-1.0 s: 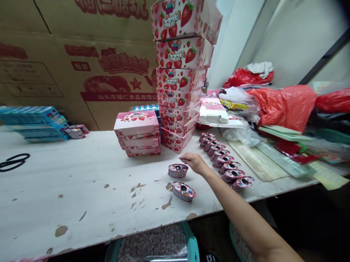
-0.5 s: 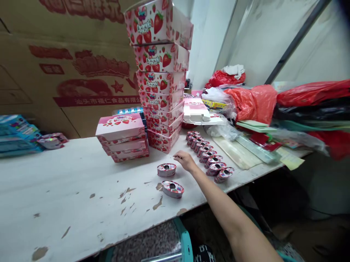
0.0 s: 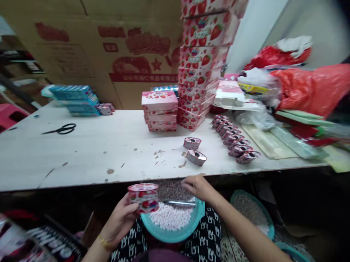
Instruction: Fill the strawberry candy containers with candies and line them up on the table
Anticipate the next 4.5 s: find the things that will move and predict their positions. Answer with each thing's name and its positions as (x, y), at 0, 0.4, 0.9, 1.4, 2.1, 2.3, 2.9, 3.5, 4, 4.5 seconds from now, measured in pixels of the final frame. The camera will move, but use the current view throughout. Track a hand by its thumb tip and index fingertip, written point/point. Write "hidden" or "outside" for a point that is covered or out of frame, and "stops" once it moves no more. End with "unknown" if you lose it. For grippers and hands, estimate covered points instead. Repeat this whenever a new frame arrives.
long metal scoop: (179, 203) (177, 207) (176, 206) (181, 203) (167, 200) (169, 203) (180, 203) (167, 203) (168, 205) (166, 197)
strawberry candy container: (143, 197) (153, 215) (141, 224) (129, 234) (139, 205) (152, 200) (146, 202) (149, 202) (153, 202) (144, 198)
left hand: (138, 204)/(140, 189) (147, 223)/(149, 205) unknown
right hand: (184, 184)/(183, 184) (187, 209)/(183, 208) (188, 212)/(185, 210) (191, 207)/(189, 205) (176, 207)/(173, 201) (180, 208)/(177, 203) (187, 207)/(183, 202) (177, 208)/(173, 202) (179, 210)/(177, 205) (174, 208)/(173, 198)

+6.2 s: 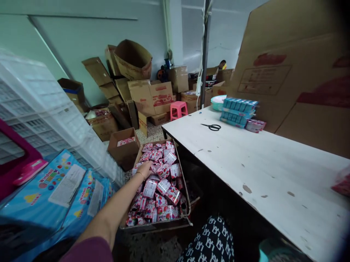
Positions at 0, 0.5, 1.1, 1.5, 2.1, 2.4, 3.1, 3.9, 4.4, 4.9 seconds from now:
strawberry candy container: hidden (249, 239) outside outside outside outside outside outside stops
left hand: (153, 172)/(154, 164) (254, 254)/(247, 231) outside outside (277, 259)/outside outside outside (190, 189)/(188, 178) (178, 204)/(180, 191) unknown

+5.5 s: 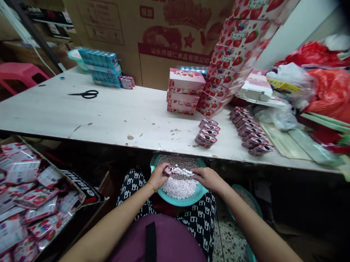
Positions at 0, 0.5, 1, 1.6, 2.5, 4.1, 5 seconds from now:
long metal scoop: (184, 172) (191, 173) (185, 174) (177, 175) (181, 165) (174, 174) (186, 172)
strawberry candy container: (169, 171) (166, 173) (161, 169) (167, 174) (168, 169) (205, 145) (205, 145)
left hand: (167, 176)/(170, 168) (162, 179)/(166, 170) (159, 177)/(155, 168) (165, 179)/(168, 171) (165, 174)/(169, 165) unknown
right hand: (193, 176)/(190, 175) (203, 179)/(198, 175) unknown

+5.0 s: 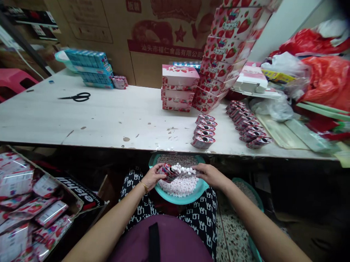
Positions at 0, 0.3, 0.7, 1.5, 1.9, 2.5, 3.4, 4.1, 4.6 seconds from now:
long metal scoop: (185, 170) (180, 171) (186, 177) (176, 172) (194, 165) (210, 134) (219, 136) stops
strawberry candy container: (166, 172) (166, 174) (156, 170) (163, 173) (167, 169) (202, 146) stops
left hand: (166, 176)/(165, 165) (168, 178)/(169, 167) (155, 173)/(153, 164) (164, 176)/(166, 169) (165, 174)/(166, 166) (199, 150)/(200, 141) (210, 130)/(212, 116) (251, 114)/(246, 104) (252, 109)/(245, 99)
right hand: (197, 175)/(190, 169) (191, 170)/(186, 169) (195, 178)/(189, 174) (190, 173)/(185, 172) (205, 172)/(202, 169) (217, 145)/(216, 143) (251, 139)/(256, 125) (247, 131)/(248, 119) (249, 140)/(252, 125)

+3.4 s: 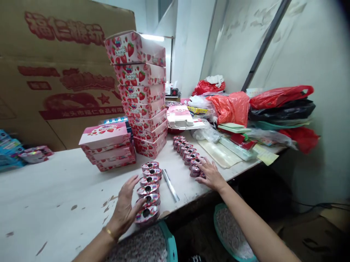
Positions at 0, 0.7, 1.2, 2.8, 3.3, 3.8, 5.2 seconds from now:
strawberry candy container: (148, 191) (148, 191) (148, 191) (148, 191) (148, 191) (148, 191) (207, 167)
strawberry candy container: (149, 201) (149, 201) (149, 201) (149, 201) (149, 201) (149, 201) (210, 175)
strawberry candy container: (147, 215) (147, 215) (147, 215) (147, 215) (147, 215) (147, 215) (214, 184)
left hand: (145, 198)/(142, 179) (191, 147)/(186, 138) (190, 143)/(183, 135) unknown
right hand: (196, 178)/(195, 162) (192, 168)/(189, 157) (197, 178)/(192, 162) (182, 148)/(183, 145) (174, 140)/(172, 140) (159, 177)/(157, 165) (220, 168)/(214, 162)

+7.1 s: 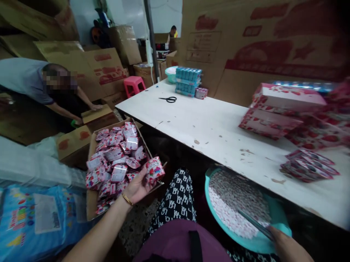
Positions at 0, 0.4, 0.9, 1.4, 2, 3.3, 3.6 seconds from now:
long metal scoop: (256, 224) (228, 201) (245, 197) (254, 199) (231, 196) (230, 201) (251, 200)
strawberry candy container: (154, 170) (206, 187) (223, 184) (224, 184) (212, 177) (213, 179) (225, 186)
left hand: (147, 169)/(152, 166) (203, 183)/(206, 182) (220, 183)/(222, 181) (222, 183)/(222, 180) (210, 177)/(210, 173) (209, 178)/(212, 175) (221, 184)/(223, 181)
right hand: (273, 240)/(262, 230) (232, 206)/(226, 201) (264, 210)/(255, 208) (279, 210)/(269, 209) (245, 207)/(237, 201) (247, 211)/(238, 206) (277, 214)/(262, 205)

